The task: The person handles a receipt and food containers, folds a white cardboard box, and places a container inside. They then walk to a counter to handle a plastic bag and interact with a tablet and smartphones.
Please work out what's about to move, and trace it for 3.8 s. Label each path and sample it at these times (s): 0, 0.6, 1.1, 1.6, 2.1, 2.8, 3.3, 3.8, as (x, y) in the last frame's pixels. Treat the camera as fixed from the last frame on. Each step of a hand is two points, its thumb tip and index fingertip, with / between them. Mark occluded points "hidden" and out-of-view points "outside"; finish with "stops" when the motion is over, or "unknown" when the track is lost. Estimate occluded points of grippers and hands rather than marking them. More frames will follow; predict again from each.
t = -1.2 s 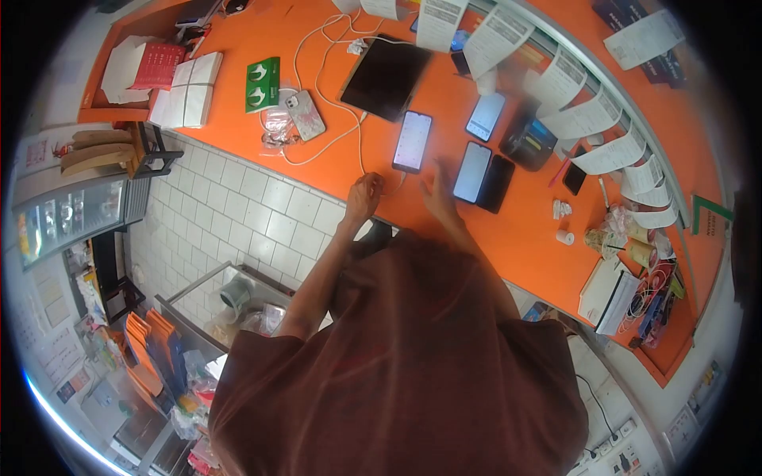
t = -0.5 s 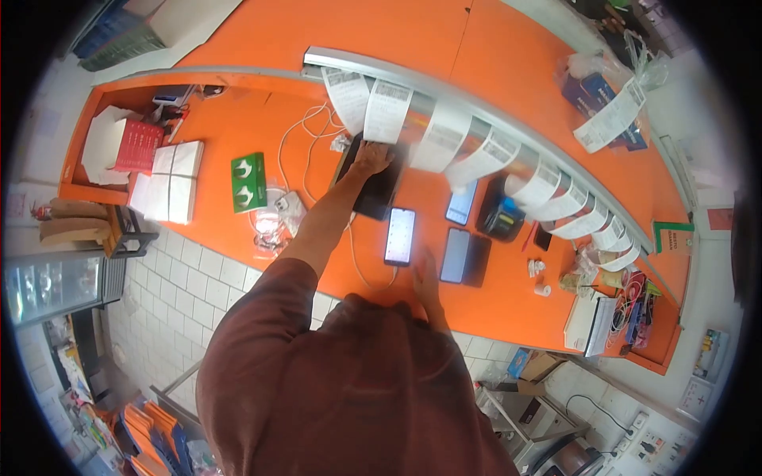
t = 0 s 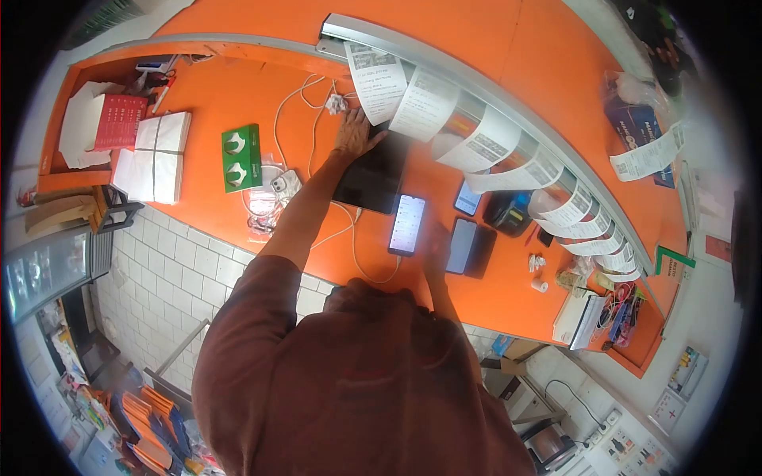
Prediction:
black tablet: (374, 170) (371, 171) (366, 165) (360, 164) (361, 160) (367, 163) stops
left hand: (386, 132)/(376, 110) (379, 133)/(372, 111) (360, 121)/(359, 111) (351, 127)/(351, 112) (352, 125)/(353, 111) (329, 142)/(331, 122) (336, 130)/(335, 117) (335, 126)/(335, 110)
right hand: (427, 234)/(435, 223) (399, 153)/(408, 146) (397, 149)/(409, 139) (393, 124)/(407, 115) (395, 123)/(405, 112) (402, 132)/(412, 123) (390, 166)/(414, 142) (394, 167)/(413, 148)

